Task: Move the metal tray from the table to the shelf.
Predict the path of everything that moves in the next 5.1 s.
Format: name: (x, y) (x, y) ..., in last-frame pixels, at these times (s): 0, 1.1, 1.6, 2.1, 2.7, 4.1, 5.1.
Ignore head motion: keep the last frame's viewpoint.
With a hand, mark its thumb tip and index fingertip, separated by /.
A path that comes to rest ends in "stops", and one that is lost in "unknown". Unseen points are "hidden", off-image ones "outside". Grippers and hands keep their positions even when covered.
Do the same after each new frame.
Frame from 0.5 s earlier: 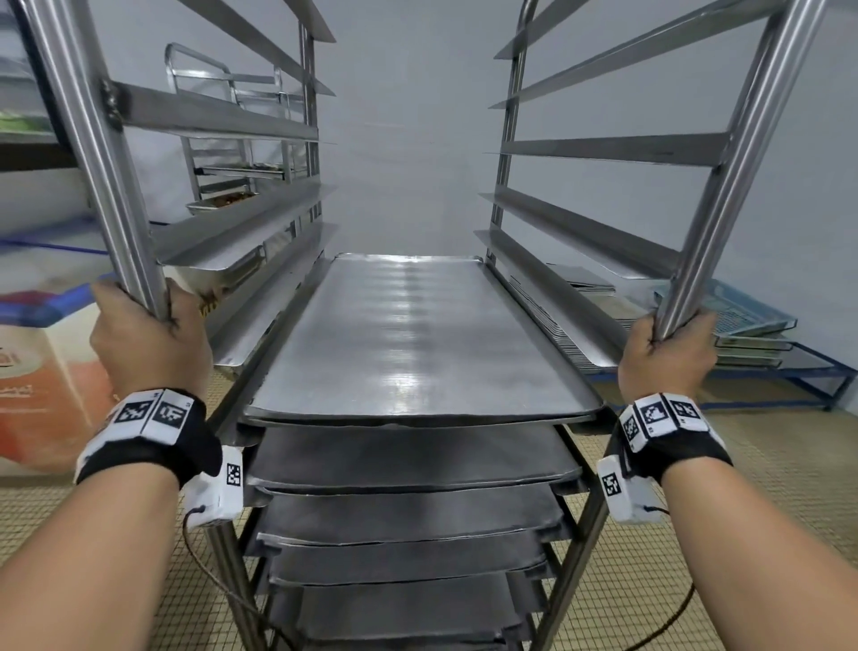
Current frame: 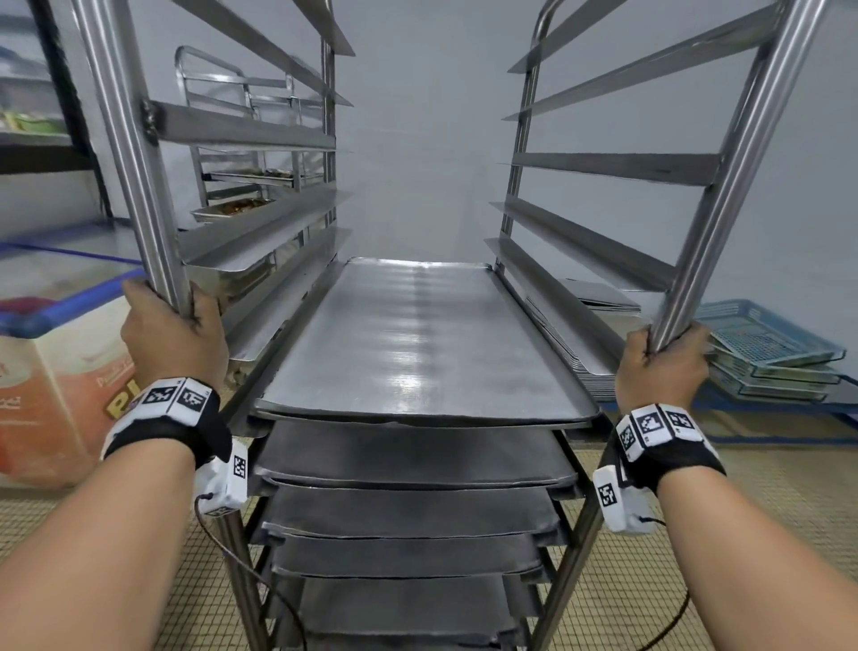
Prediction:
tall steel rack loaded with empty metal trays: (421, 336) (418, 262) (442, 248) (468, 234) (476, 223) (495, 209) (489, 201)
left hand: (187, 289)/(160, 289) (292, 228)/(273, 230) (338, 219)/(322, 222) (374, 212)/(358, 215) (397, 211)/(387, 210) (434, 197)/(425, 197) (436, 193)/(430, 193)
right hand: (651, 329)/(672, 332) (561, 263)/(574, 266) (563, 247)/(573, 252) (562, 238)/(571, 239) (561, 229)/(567, 230) (554, 212)/(558, 212) (541, 204)/(545, 205)

